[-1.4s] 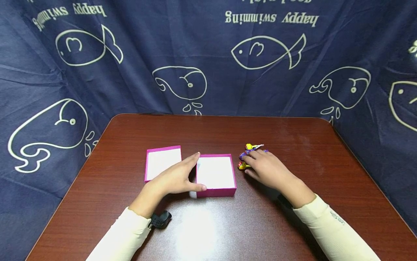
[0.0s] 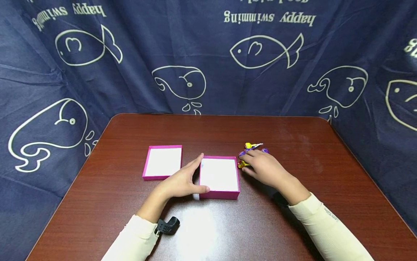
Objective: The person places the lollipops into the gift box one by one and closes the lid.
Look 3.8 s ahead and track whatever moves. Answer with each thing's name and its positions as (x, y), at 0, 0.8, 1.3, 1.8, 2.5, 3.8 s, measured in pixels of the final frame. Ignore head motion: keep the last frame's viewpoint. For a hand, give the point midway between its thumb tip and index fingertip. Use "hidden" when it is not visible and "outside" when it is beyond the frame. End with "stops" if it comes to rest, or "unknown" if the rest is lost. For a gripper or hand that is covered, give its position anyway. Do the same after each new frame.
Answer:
yellow lollipop: (242, 165) (241, 165) (240, 165) (240, 165) (242, 161) (232, 157)
right hand: (245, 164) (246, 164) (245, 164) (245, 165) (246, 162) (235, 160)

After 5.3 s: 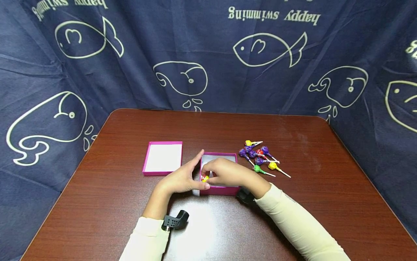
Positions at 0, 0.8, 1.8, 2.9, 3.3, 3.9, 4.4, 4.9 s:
right hand: (209, 182) (209, 185) (210, 182) (209, 183) (209, 182) (213, 172) (232, 149) (242, 146)

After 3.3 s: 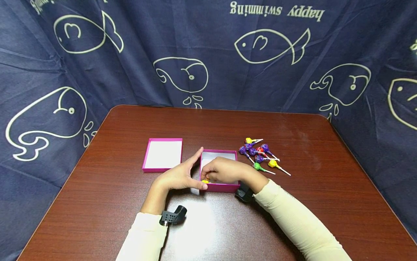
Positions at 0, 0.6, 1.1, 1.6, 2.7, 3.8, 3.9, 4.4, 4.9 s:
purple lollipop: (242, 151) (242, 151) (242, 151) (242, 151) (241, 149) (237, 146) (237, 146) (237, 145) (233, 148)
right hand: (209, 180) (213, 170) (233, 147) (242, 143) (245, 150) (240, 146) (240, 146) (241, 144) (237, 148)

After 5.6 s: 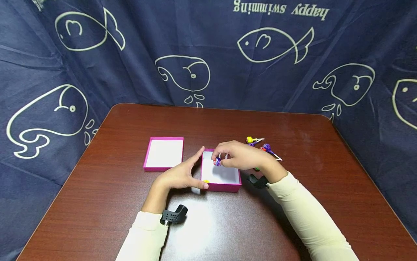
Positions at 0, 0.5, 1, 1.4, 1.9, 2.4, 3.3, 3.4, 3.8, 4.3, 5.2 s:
purple lollipop: (218, 162) (216, 168) (215, 177) stops
yellow lollipop: (250, 140) (250, 140) (250, 140) (250, 140) (250, 140) (250, 140) (250, 140) (250, 140) (249, 139) (248, 138) (237, 133)
right hand: (222, 163) (219, 169) (220, 178) (219, 179) (219, 178) (220, 161) (246, 134) (250, 134) (254, 137) (253, 140) (240, 134)

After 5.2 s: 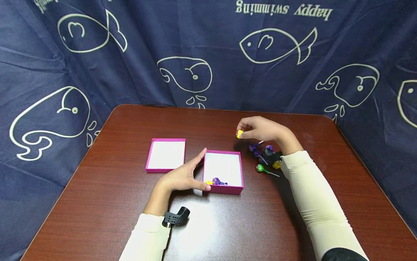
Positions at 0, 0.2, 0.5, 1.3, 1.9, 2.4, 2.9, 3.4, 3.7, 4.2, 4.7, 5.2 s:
yellow lollipop: (240, 134) (235, 136) (231, 142) (216, 156) (213, 165) (212, 169) (209, 173) (209, 176) stops
right hand: (243, 135) (238, 138) (233, 143) (220, 158) (217, 167) (215, 171) (213, 175) stops

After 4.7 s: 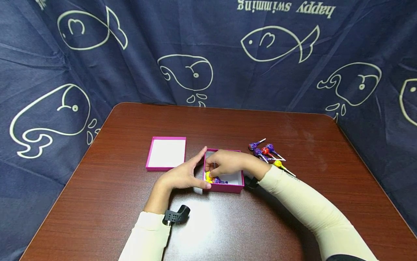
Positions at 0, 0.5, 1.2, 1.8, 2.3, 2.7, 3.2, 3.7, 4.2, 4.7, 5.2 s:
purple lollipop: (253, 146) (253, 146) (253, 146) (253, 146) (253, 146) (253, 146) (251, 147) (252, 146) (252, 142) (250, 140) (244, 140)
right hand: (213, 176) (213, 176) (215, 169) (231, 147) (248, 139) (254, 140) (255, 143) (255, 146) (254, 141) (253, 140) (247, 141)

